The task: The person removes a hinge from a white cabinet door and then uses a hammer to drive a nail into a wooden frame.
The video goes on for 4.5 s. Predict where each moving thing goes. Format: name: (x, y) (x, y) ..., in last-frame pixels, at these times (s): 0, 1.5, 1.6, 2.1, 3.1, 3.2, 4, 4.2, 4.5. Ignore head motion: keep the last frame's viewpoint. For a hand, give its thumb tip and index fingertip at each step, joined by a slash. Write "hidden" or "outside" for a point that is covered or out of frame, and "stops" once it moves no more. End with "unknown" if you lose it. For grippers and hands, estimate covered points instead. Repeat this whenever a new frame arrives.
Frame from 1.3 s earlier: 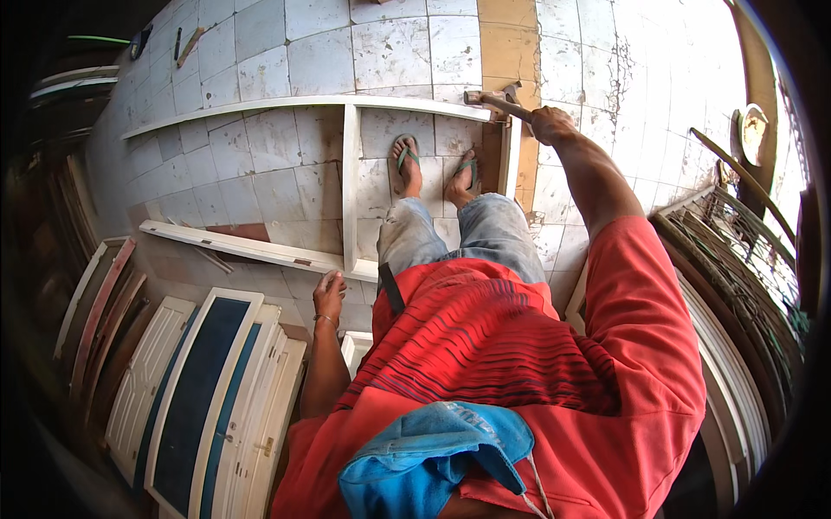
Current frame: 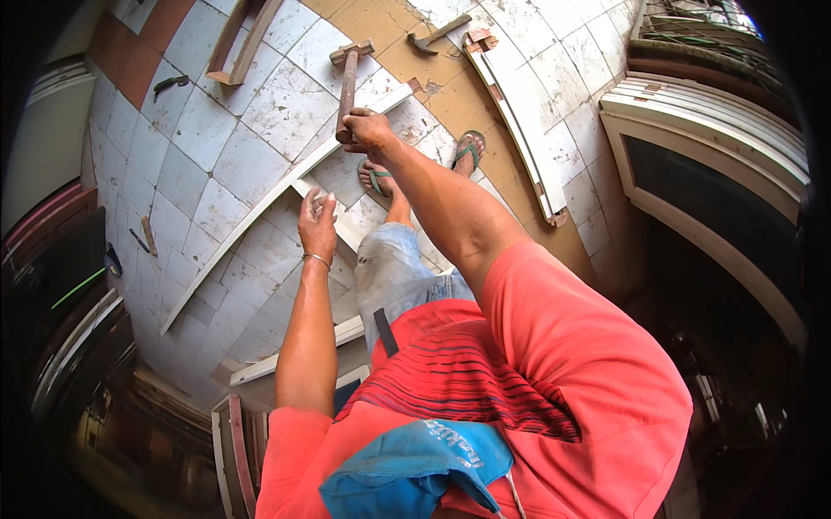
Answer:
long-handled sledgehammer: (348, 86) (367, 109) (367, 109) (367, 109) hidden hidden hidden hidden hidden
short white wooden frame piece with nails: (517, 127) (534, 95) (538, 91) (646, 82) hidden hidden (78, 420) (92, 410) (106, 390)
left hand: (331, 194)/(318, 188) (418, 245)/(398, 238) (418, 244)/(398, 238) (549, 157)/(515, 122) (224, 355)/(214, 353) (213, 353)/(201, 353) (134, 340)/(140, 351) (141, 345)/(155, 351) (141, 353)/(152, 351)
right hand: (343, 118)/(348, 113) (523, 112)/(545, 75) (531, 114)/(554, 77) (602, 114)/(657, 71) unknown

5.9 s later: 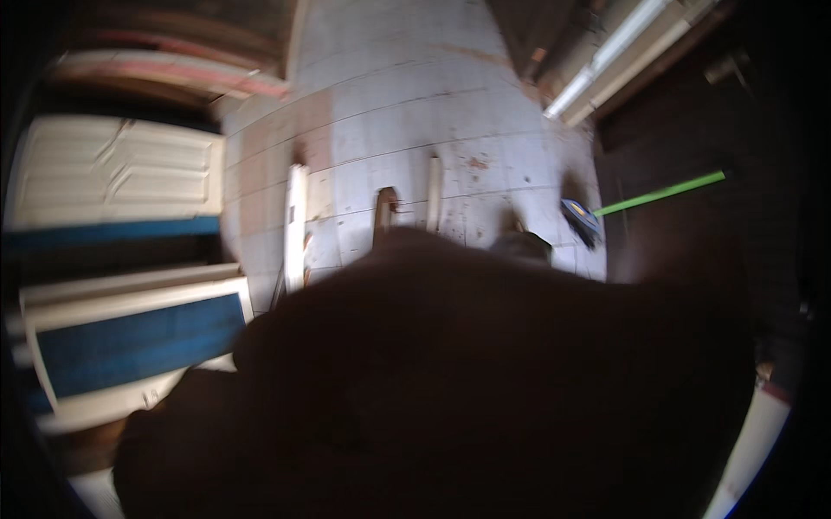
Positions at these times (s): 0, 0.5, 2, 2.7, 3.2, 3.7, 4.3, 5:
short white wooden frame piece with nails: (384, 214) (398, 198) outside outside outside outside outside outside
left hand: (385, 339)/(373, 337) (414, 242)/(398, 253) outside outside outside outside outside outside
right hand: (494, 495)/(424, 486) outside outside outside outside outside outside outside

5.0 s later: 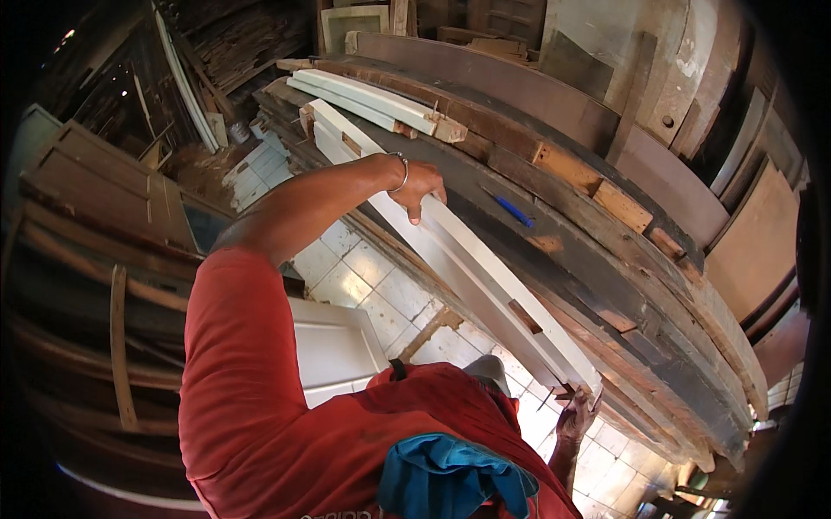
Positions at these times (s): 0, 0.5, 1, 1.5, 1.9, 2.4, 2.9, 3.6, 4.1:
short white wooden frame piece with nails: (454, 253) (434, 194) (391, 154) (388, 142) (396, 131) (423, 73) (405, 71) stops
left hand: (414, 221)/(442, 210) (381, 139)/(406, 134) (360, 77)/(371, 71) (348, 111)/(356, 117) (358, 90)/(357, 94) (328, 136)/(337, 142) (312, 281)/(315, 288) (337, 222)/(338, 228) (310, 256)/(314, 262)
right hand: (584, 395)/(599, 377) (549, 291)/(544, 281) (440, 171)/(436, 170) (430, 149)/(420, 153) (408, 131)/(406, 136) (474, 58)/(472, 68) (488, 76)/(500, 87) (435, 101)/(438, 101) (411, 96)/(421, 98)

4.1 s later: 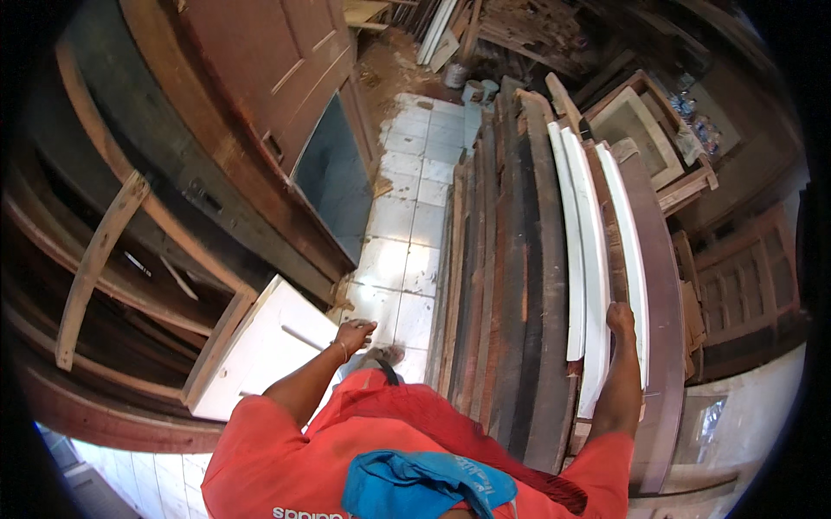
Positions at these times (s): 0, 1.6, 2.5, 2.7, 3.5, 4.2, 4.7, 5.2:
dark metal crowbar: hidden (495, 86) (453, 27) (459, 29) (477, 14) (479, 15) hidden hidden
left hand: (376, 322)/(374, 325) (496, 143)/(497, 146) (456, 44)/(454, 48) (452, 14)/(452, 15) outside outside (457, 11)/(459, 15) (463, 33)/(461, 35)
right hand: (613, 300)/(614, 309) (513, 147)/(516, 157) (466, 67)/(469, 77) (468, 60)/(469, 67) (475, 38)/(477, 41) (476, 33)/(477, 38) (494, 20)/(490, 19) (462, 75)/(461, 83)

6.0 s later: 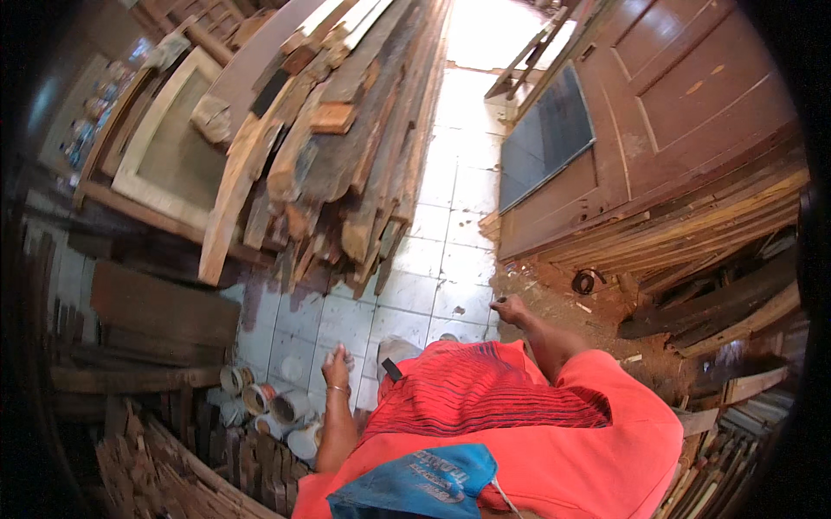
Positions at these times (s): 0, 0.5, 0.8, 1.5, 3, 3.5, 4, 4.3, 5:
blue-handled screwdriver: hidden hidden hidden outside outside outside outside (523, 12) (533, 32)
left hand: (340, 347)/(344, 349) (379, 93)/(395, 91) outside outside outside outside (519, 4)/(527, 9) (520, 24)/(528, 29) (524, 51)/(531, 54)
right hand: (490, 305)/(496, 308) (527, 238)/(529, 244) (536, 197)/(538, 201) (514, 75)/(520, 81) (521, 32)/(526, 40) outside (510, 8)/(510, 14) (511, 24)/(509, 30) (521, 43)/(519, 49)

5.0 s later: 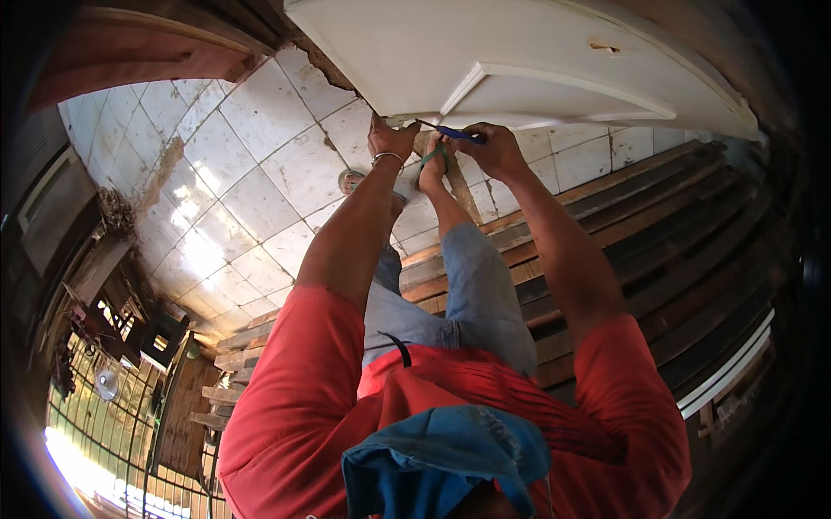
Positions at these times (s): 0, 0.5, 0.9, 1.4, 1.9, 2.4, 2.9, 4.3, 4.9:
blue-handled screwdriver: (453, 132) (438, 120) (443, 128) (395, 185) (381, 193) (392, 206) (403, 213) (380, 213) (382, 207)
left hand: (417, 124)/(385, 108) (413, 126)/(383, 111) (413, 121)/(392, 118) (380, 163)/(383, 156) (377, 140)/(379, 134) (386, 125)/(394, 112) (386, 108)/(394, 100) (362, 88)/(368, 71) (356, 60)/(370, 55)
right hand: (458, 143)/(466, 137) (451, 132)/(456, 130) (462, 142)/(469, 142) (412, 189)/(412, 188) (394, 175)/(398, 167) (395, 158)/(403, 145) (394, 159)/(399, 144) (384, 157)/(398, 141) (406, 148)/(394, 140)

